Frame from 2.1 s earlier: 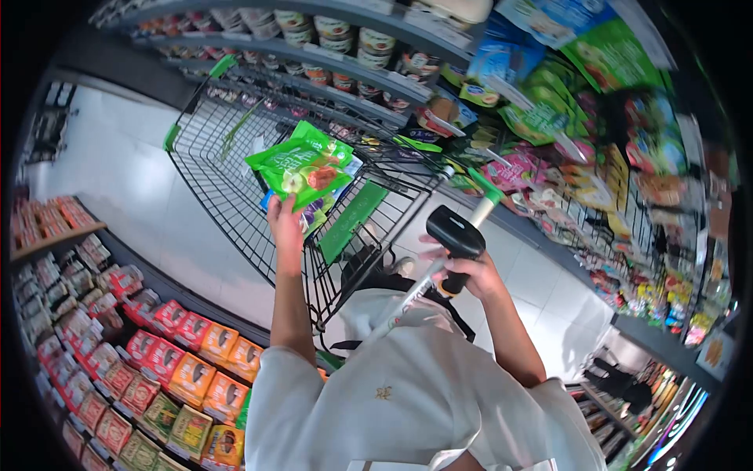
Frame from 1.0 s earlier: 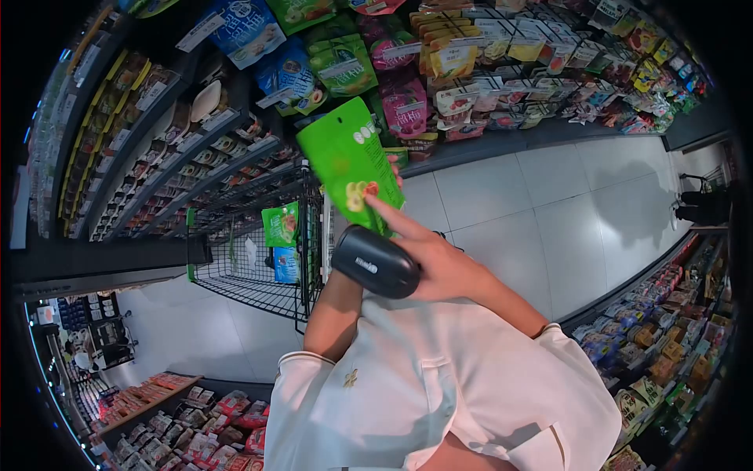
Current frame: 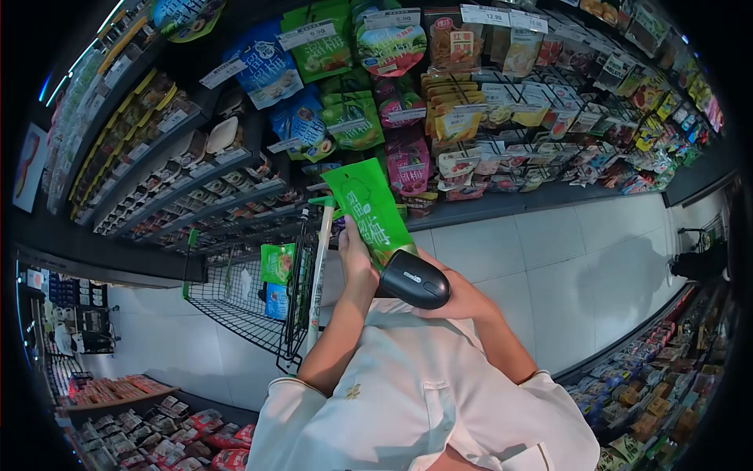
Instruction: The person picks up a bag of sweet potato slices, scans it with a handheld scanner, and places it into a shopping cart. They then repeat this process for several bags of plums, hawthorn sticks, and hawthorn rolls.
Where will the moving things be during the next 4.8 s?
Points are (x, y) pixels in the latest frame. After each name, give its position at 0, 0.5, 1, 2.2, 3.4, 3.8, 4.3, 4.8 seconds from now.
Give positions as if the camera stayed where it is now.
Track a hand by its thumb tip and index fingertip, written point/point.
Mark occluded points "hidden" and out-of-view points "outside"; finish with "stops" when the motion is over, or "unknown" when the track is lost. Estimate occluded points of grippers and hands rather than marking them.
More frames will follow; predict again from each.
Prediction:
black handheld barcode scanner: (414, 280) (427, 191) (395, 138) (379, 94) (412, 117) (407, 137) (335, 186) (287, 247)
green plum bag: (371, 214) (370, 165) (346, 114) (332, 75) (322, 48) stops
left hand: (347, 216)/(363, 219) (333, 144)/(332, 137) (316, 71)/(304, 74) (303, 49)/(284, 50) (292, 25)/(285, 32) (293, 28)/(282, 36) (252, 198)/(254, 201) (288, 283)/(293, 287)
right hand: (419, 316)/(406, 272) (423, 227)/(408, 185) (384, 166)/(380, 134) (378, 115)/(374, 91) (412, 137)/(410, 122) (408, 158)/(402, 147) (341, 207)/(328, 197) (285, 265)/(288, 256)

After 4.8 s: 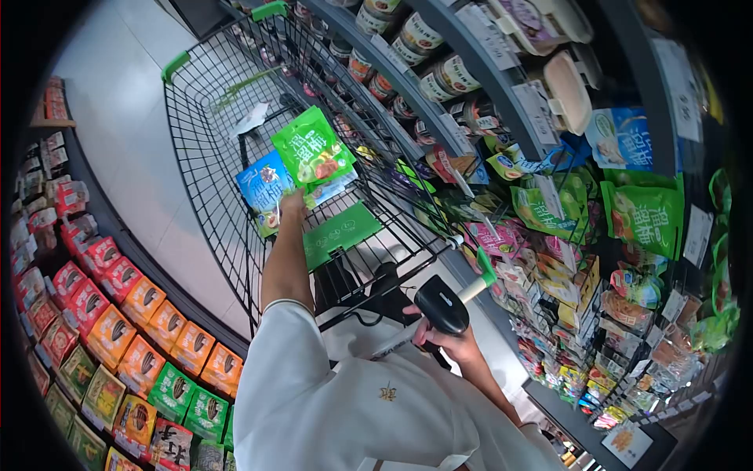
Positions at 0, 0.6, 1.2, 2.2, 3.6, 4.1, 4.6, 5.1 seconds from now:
black handheld barcode scanner: (441, 306) (443, 302) (489, 377) (505, 430) (496, 447) (527, 402) (571, 353) (593, 320)
green plum bag: (312, 150) (320, 150) (445, 307) (521, 403) (529, 383) (546, 363) (599, 311) (622, 281)
left hand: (303, 187)/(302, 195) (318, 174)/(313, 171) (372, 343)/(380, 299) (480, 429)/(515, 402) (524, 368)/(519, 356) (560, 364)/(564, 347) (640, 310)/(643, 290) (662, 288)/(666, 269)
right hand: (428, 337)/(421, 299) (430, 329)/(422, 296) (471, 408)/(474, 368) (484, 445)/(503, 425) (476, 462)/(508, 434) (509, 416)/(523, 396) (553, 366)/(566, 347) (579, 330)/(595, 311)

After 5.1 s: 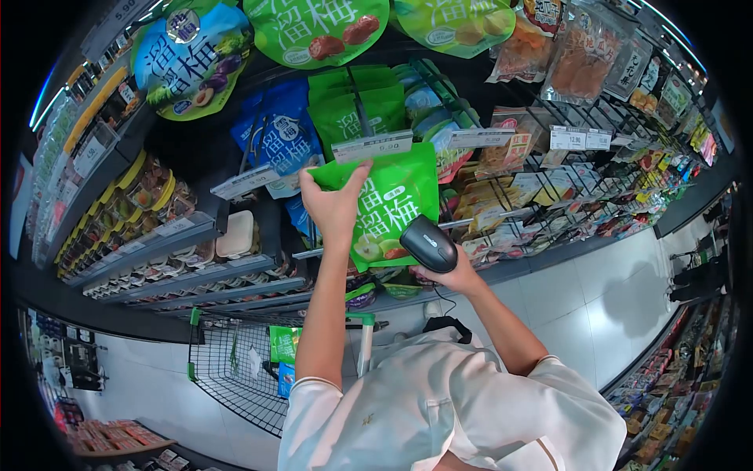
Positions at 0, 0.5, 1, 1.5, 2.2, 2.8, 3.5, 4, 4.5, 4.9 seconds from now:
black handheld barcode scanner: (428, 245) (430, 230) (424, 209) (428, 203) (403, 275) (348, 360) (355, 360) (388, 374) (482, 375) (466, 405)
green plum bag: (379, 207) (375, 194) (370, 176) (369, 153) (365, 146) stops
green plum bag: (285, 344) (285, 344) (285, 344) (285, 344) (285, 344) (286, 345) (287, 351) (291, 359) (420, 358) (427, 329)
left hand: (363, 164)/(333, 168) (355, 159)/(329, 158) (349, 126)/(327, 135) (340, 113)/(323, 118) (294, 310)/(303, 316) (304, 363)/(307, 364) (285, 360)/(282, 358) (281, 405)/(272, 389) (393, 410)/(384, 382) (417, 342)/(415, 329)
right hand: (418, 273)/(419, 239) (421, 259)/(420, 225) (422, 241)/(416, 220) (431, 230)/(427, 214) (403, 302)/(390, 281) (349, 383)/(345, 367) (353, 382)/(349, 369) (393, 404)/(369, 373) (478, 409)/(458, 373) (472, 421)/(465, 397)

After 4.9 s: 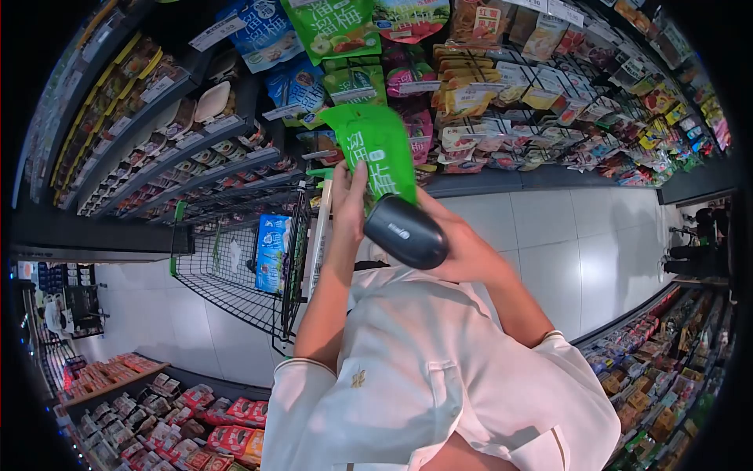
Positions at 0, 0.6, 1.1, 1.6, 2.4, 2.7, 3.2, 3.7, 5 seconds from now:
black handheld barcode scanner: (406, 233) (410, 209) (390, 192) (377, 157) (392, 88) (391, 78) (390, 73) (391, 71) (339, 140)
green plum bag: (375, 159) (305, 163) (311, 150) (338, 111) (344, 56) (341, 52) (337, 49) (336, 45) (338, 34)
left hand: (358, 162)/(362, 157) (320, 132)/(346, 115) (309, 126)/(327, 115) (313, 105)/(312, 109) (326, 10)/(302, 14) (324, 8)/(295, 11) (315, 12)/(290, 11) (308, 10)/(292, 7) (252, 138)/(252, 145)
right hand: (415, 260)/(404, 220) (416, 247)/(405, 229) (386, 233)/(377, 186) (363, 189)/(366, 163) (381, 114)/(381, 89) (384, 100)/(383, 82) (384, 95)/(381, 78) (388, 95)/(383, 74) (351, 162)/(342, 157)

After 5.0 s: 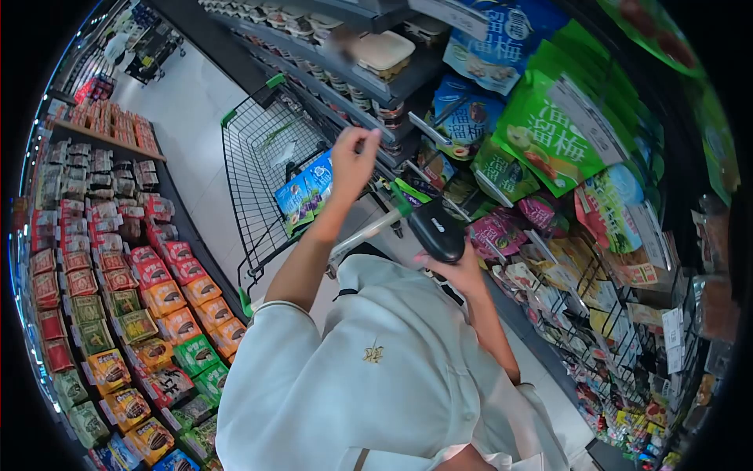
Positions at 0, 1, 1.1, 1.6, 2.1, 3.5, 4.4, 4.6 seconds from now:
black handheld barcode scanner: (437, 232) (351, 214) (351, 216) (360, 220) (356, 226) (352, 396) (385, 389) (406, 387)
blue and green prune bag: (298, 204) (298, 204) (296, 194) (300, 197) (300, 190) (334, 300) (396, 332) (396, 340)
left hand: (377, 135)/(371, 138) (302, 209)/(290, 217) (304, 208)/(289, 216) (307, 208)/(298, 220) (305, 200)/(298, 199) (363, 307)/(396, 320) (381, 321)/(389, 315) (378, 328)/(385, 314)
right hand: (423, 263)/(423, 246) (335, 230)/(343, 223) (334, 231)/(344, 223) (340, 234)/(356, 223) (337, 239)/(344, 233) (331, 415)/(340, 397) (360, 403)/(392, 377) (376, 398)/(395, 382)

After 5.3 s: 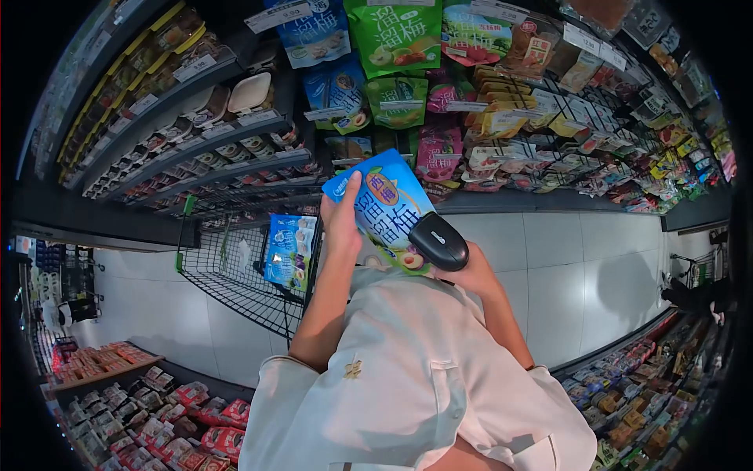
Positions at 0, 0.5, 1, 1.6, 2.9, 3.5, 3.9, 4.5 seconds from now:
black handheld barcode scanner: (438, 243) (392, 218) (381, 197) (371, 168) (372, 154) (371, 159) (352, 181) (250, 210)
blue and green prune bag: (386, 212) (343, 195) (349, 175) (344, 149) (340, 133) (337, 106) (334, 101) hidden
left hand: (355, 176)/(350, 176) (311, 165)/(312, 167) (332, 141)/(332, 145) (332, 123)/(323, 126) (322, 113)/(317, 117) (325, 94)/(317, 100) (325, 150)/(318, 156) (202, 250)/(200, 255)
right hand: (433, 274)/(430, 247) (388, 248)/(390, 225) (375, 220)/(380, 210) (365, 188)/(368, 177) (372, 170)/(373, 149) (372, 174)/(374, 149) (357, 196)/(356, 186) (252, 228)/(249, 221)

